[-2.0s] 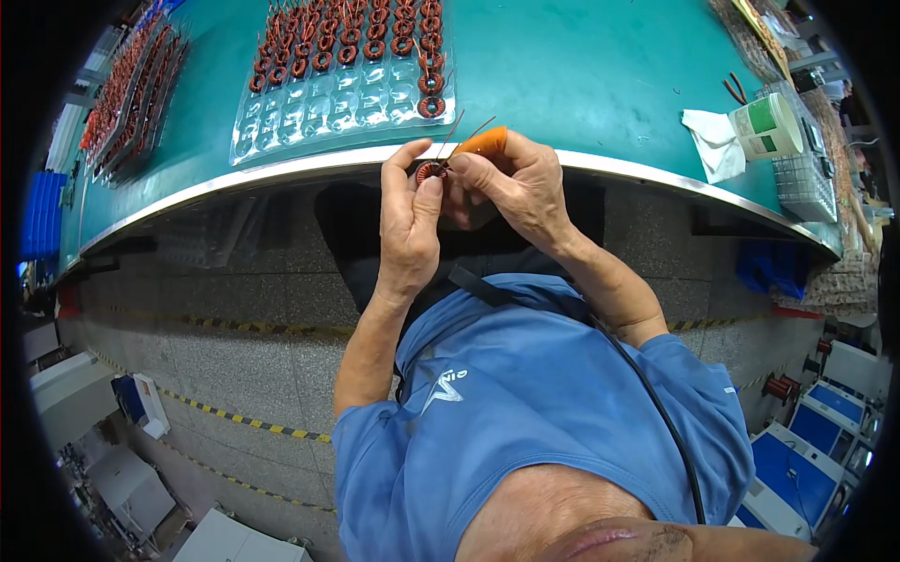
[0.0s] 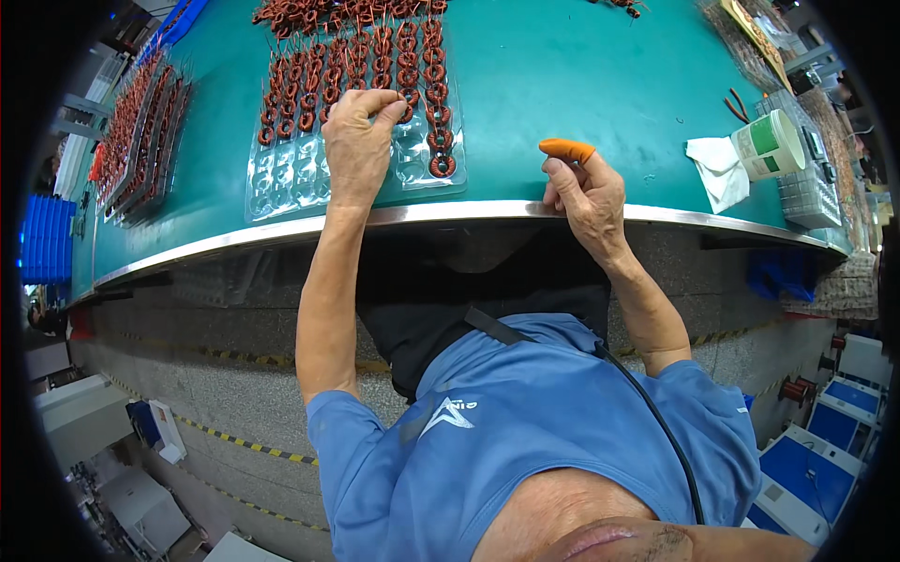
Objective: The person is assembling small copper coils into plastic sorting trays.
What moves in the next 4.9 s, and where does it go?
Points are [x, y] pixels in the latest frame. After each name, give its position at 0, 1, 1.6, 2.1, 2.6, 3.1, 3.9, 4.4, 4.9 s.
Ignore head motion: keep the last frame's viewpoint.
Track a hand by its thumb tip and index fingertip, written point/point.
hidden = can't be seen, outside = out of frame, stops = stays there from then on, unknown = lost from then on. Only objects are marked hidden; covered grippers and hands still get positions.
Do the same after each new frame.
copper wire ring coil: hidden [652, 35] [623, 21] [486, 140] [472, 169] [484, 171] [464, 172] [452, 175] [431, 171]
left hand: [402, 103]/[395, 97] [418, 197]/[403, 155] [408, 213]/[395, 172] [505, 148]/[485, 101] [483, 175]/[495, 151] [490, 158]/[515, 151] [463, 165]/[484, 156] [457, 177]/[466, 151] [444, 167]/[453, 148]
right hand: [549, 161]/[545, 148] [631, 38]/[644, 27] [641, 20]/[631, 15] [535, 97]/[505, 94] [515, 142]/[510, 109] [516, 125]/[524, 115] [531, 92]/[503, 115] [506, 102]/[488, 127] [510, 132]/[494, 135]

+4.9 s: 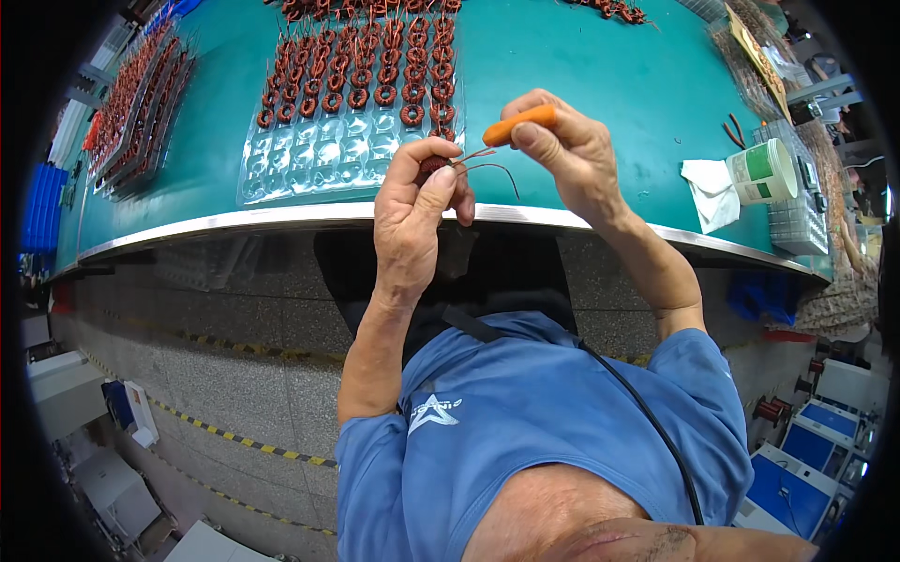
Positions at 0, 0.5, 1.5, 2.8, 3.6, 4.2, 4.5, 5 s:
copper wire ring coil: [435, 170] [436, 180] [440, 190] [463, 199] [464, 210] [453, 239] [415, 135] [410, 137]
left hand: [447, 167]/[457, 149] [451, 187]/[452, 158] [428, 183]/[458, 177] [479, 203]/[469, 174] [476, 222]/[467, 188] [454, 260]/[432, 213] [422, 257]/[397, 211] [390, 260]/[370, 224]
right hand: [517, 139]/[500, 140] [520, 134]/[493, 125] [508, 136]/[489, 130] [509, 175]/[495, 184] [510, 178]/[506, 189] [490, 209]/[488, 192] [436, 115]/[433, 99] [418, 103]/[418, 82]

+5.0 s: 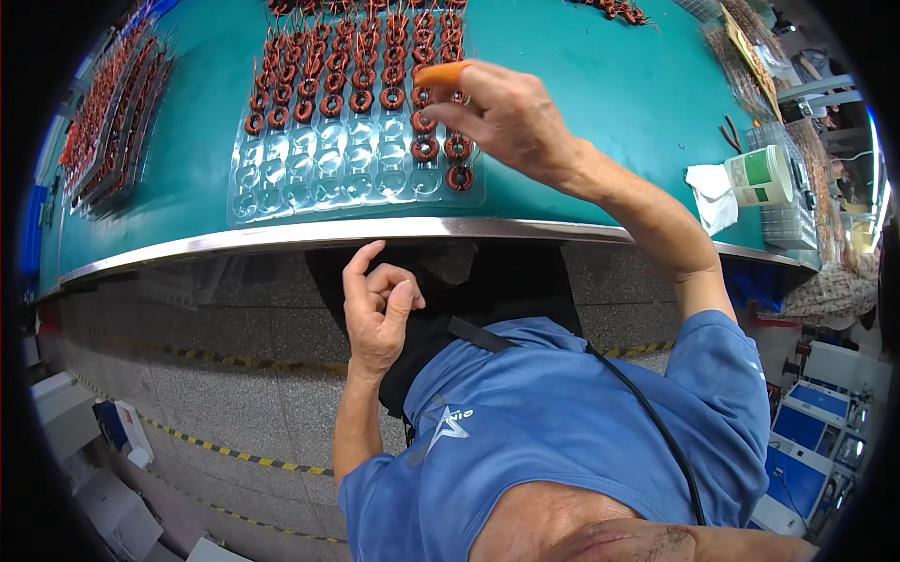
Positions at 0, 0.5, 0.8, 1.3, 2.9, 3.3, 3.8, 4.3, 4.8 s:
copper wire ring coil: hidden hidden hidden hidden [569, 100] [562, 127] [567, 153] [560, 159] [560, 171]
left hand: [404, 280]/[378, 241] [244, 171]/[243, 148] [237, 183]/[251, 157] [220, 195]/[230, 171] [481, 150]/[484, 113] [560, 135]/[559, 114] [586, 161]/[581, 133] [574, 156]/[566, 137] [569, 161]/[571, 154]
right hand: [436, 110]/[434, 86] [514, 103]/[503, 93] [518, 104]/[495, 97] [484, 126]/[469, 102] [574, 71]/[555, 69] [586, 108]/[551, 103] [596, 120]/[571, 116] [605, 136]/[589, 130] [609, 126]/[582, 133]

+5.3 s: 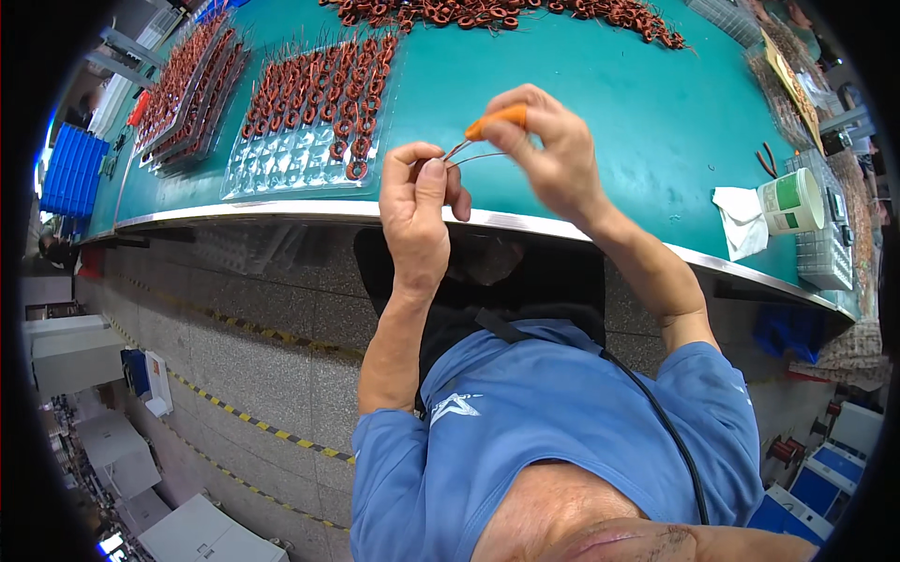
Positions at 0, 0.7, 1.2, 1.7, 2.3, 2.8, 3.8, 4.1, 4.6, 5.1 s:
copper wire ring coil: [427, 169] [440, 161] [437, 173] [441, 175] [473, 171] [489, 179] [482, 178] [479, 182] [471, 185] [340, 180]
left hand: [440, 157]/[445, 151] [454, 165]/[450, 143] [438, 172]/[449, 157] [446, 170]/[462, 160] [486, 168]/[477, 153] [506, 194]/[488, 168] [488, 174]/[507, 161] [487, 174]/[502, 167] [485, 179]/[492, 175] [363, 173]/[363, 171]
right hand: [486, 127]/[480, 132] [495, 138]/[473, 153] [502, 128]/[486, 122] [500, 149]/[501, 144] [510, 155]/[500, 173] [511, 164]/[519, 178] [543, 150]/[548, 121] [512, 175]/[534, 126] [500, 169]/[505, 130] [524, 163]/[531, 129]

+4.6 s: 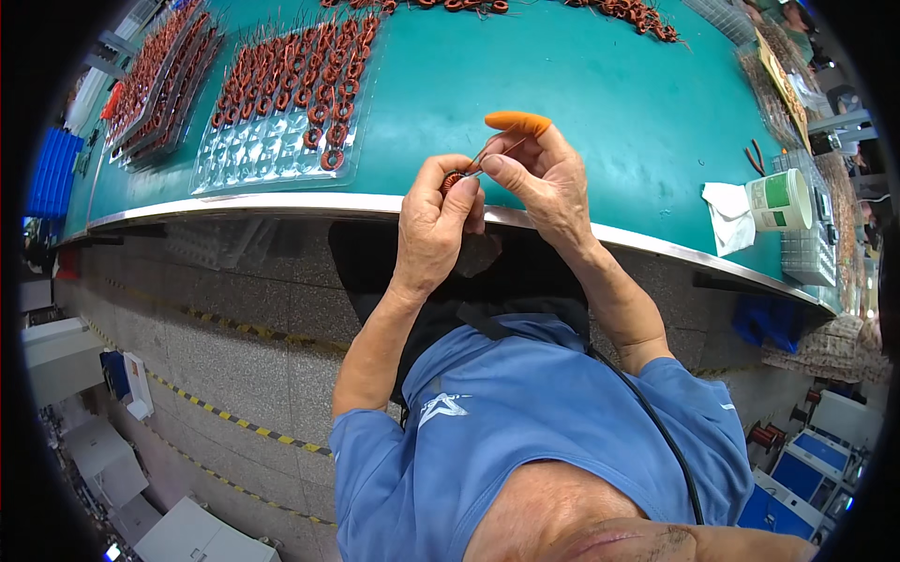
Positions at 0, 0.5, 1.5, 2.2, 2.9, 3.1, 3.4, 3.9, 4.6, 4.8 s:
copper wire ring coil: [456, 183] [310, 178] [309, 159] stops
copper wire ring coil: hidden hidden [385, 0] [397, 9] [448, 72] [451, 130] [462, 150] [483, 185] [459, 157] [465, 159]
left hand: [469, 175]/[476, 171] [336, 169]/[336, 167] [306, 157]/[304, 150] [304, 163]/[304, 153] [319, 164]/[315, 147] [454, 153]/[433, 120] [468, 164]/[450, 130] [491, 188]/[496, 166] [459, 137]/[484, 144] [453, 141]/[486, 150]
right hand: [487, 165]/[492, 123] [511, 158]/[518, 121] [441, 40]/[436, 28] [405, 10]/[407, 4] [460, 70]/[461, 74] [467, 125]/[463, 128] [481, 156]/[468, 153] [499, 144]/[491, 144] [501, 142]/[511, 136] [510, 122]/[504, 128]

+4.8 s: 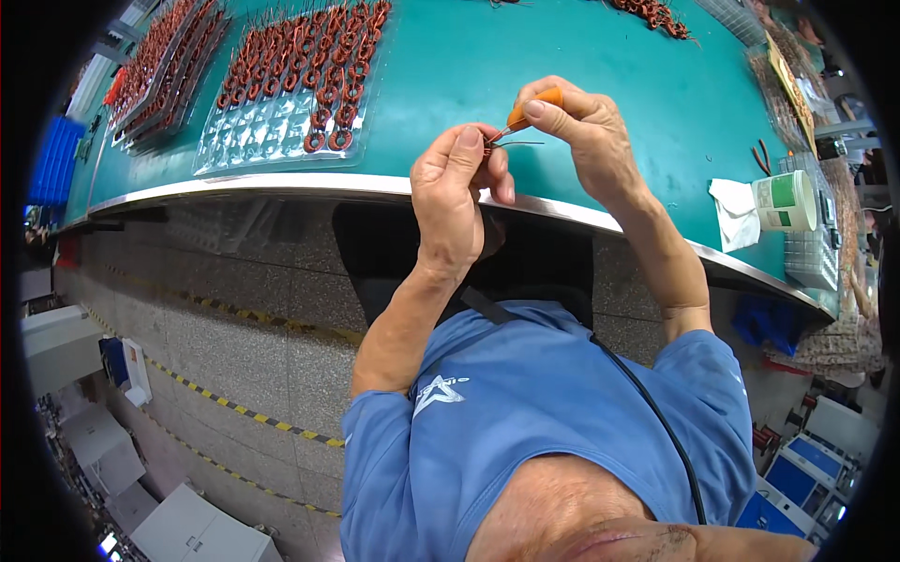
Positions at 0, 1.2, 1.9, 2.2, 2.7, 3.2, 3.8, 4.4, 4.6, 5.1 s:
copper wire ring coil: [480, 146] [471, 153] [472, 171] [466, 166] [487, 167] [492, 168] [493, 170] [494, 173] [502, 173] [506, 174]
left hand: [466, 128]/[499, 138] [489, 159]/[486, 133] [480, 167]/[486, 164] [476, 163]/[487, 158] [498, 166]/[488, 145] [505, 184]/[485, 158] [497, 178]/[487, 151] [506, 182]/[497, 157] [513, 180]/[501, 153] [514, 183]/[501, 156]
right hand: [524, 112]/[517, 117] [521, 151]/[514, 157] [521, 144]/[507, 151] [525, 149]/[509, 142] [519, 151]/[505, 170] [511, 153]/[508, 172] [503, 175]/[521, 173] [539, 188]/[538, 173] [539, 195]/[544, 185] [521, 155]/[534, 136]

